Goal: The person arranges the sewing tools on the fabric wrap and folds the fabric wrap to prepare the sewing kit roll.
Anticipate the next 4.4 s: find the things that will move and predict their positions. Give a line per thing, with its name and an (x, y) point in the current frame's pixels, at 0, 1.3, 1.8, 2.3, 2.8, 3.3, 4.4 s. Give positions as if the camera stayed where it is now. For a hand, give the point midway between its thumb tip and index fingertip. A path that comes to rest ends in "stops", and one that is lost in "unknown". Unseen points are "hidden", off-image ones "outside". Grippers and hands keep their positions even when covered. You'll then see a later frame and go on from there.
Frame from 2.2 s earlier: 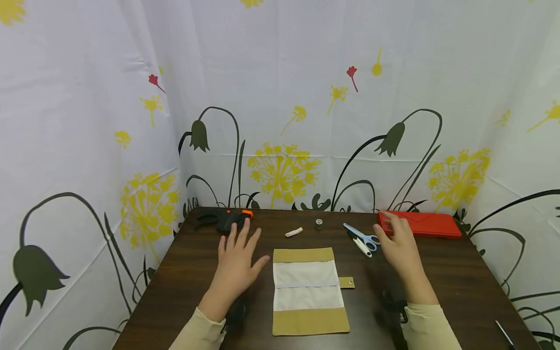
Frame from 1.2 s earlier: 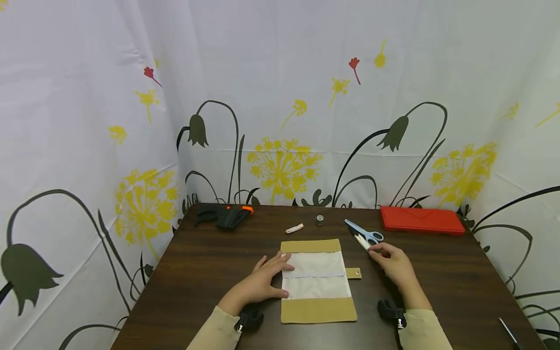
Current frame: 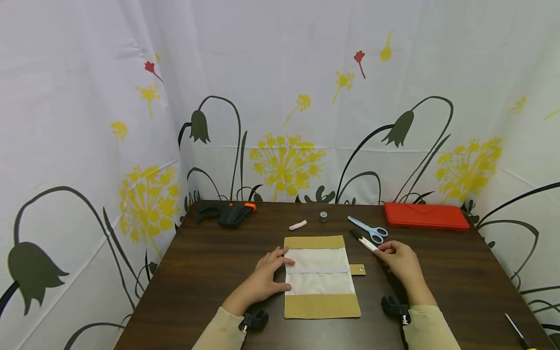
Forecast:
white thread snips with black cap: (365, 242) (375, 238) (329, 244) (305, 249) (303, 251) (303, 254) (293, 264)
right hand: (364, 250) (368, 235) (326, 229) (302, 236) (300, 237) (299, 239) (286, 250)

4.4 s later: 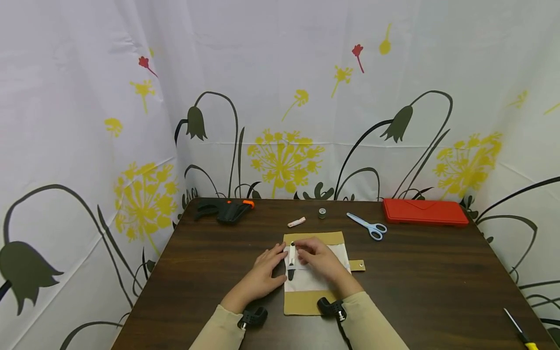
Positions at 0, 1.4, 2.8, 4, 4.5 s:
small green thread spool: (322, 213) (322, 213) (325, 217) (348, 218) (325, 230)
right hand: (285, 247) (287, 245) (309, 215) (339, 215) (319, 228)

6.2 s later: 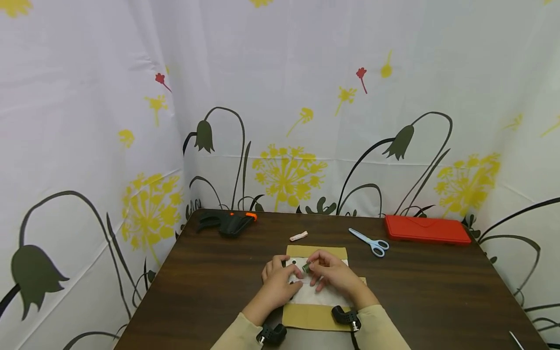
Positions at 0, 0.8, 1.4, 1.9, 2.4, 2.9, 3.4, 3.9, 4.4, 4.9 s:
small green thread spool: (307, 268) (307, 267) (306, 270) (306, 273) (306, 275) stops
right hand: (297, 263) (297, 265) (295, 269) (294, 271) (293, 272) (294, 273) (294, 271) (293, 278) (293, 278) (296, 264)

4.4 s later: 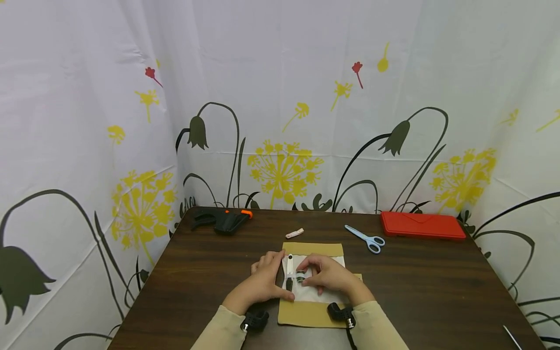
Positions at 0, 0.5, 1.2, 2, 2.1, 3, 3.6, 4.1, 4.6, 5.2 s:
small pink seam ripper: (294, 233) (294, 233) (294, 233) (295, 234) (295, 234) (301, 230) (311, 231) (318, 239) (318, 253) (315, 261)
left hand: (281, 270) (283, 275) (284, 274) (283, 274) (283, 273) (283, 274) (283, 274) (283, 272) (283, 269) (299, 271)
right hand: (289, 276) (292, 262) (293, 231) (288, 231) (290, 232) (295, 228) (303, 227) (308, 236) (307, 247) (304, 250)

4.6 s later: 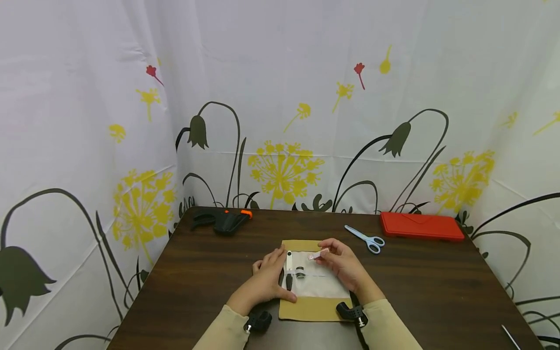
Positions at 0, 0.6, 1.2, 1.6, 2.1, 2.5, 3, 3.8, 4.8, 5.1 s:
small pink seam ripper: (318, 254) (316, 262) (315, 262) (315, 263) (314, 263) (315, 263) (313, 265) stops
left hand: (284, 269) (300, 271) (299, 270) (299, 268) (299, 268) (299, 269) (299, 268) (299, 268) (283, 265) (284, 270)
right hand: (308, 247) (304, 250) (305, 250) (304, 251) (302, 257) (302, 259) (300, 259) (299, 262) (361, 234) (365, 239)

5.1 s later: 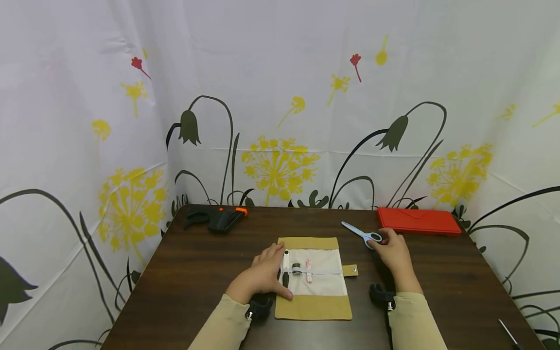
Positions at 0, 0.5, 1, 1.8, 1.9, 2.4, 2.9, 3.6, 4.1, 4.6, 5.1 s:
light blue scissors: (364, 235) (364, 235) (362, 234) (336, 234) (336, 236) (332, 242) (331, 242) (321, 241) (318, 250) (315, 259) (315, 260)
left hand: (280, 268) (278, 265) (276, 261) (299, 261) stops
right hand: (362, 235) (361, 237) (359, 233) (334, 223) (332, 225) (328, 232) (327, 231) (316, 228) (313, 236) (309, 243) (310, 247)

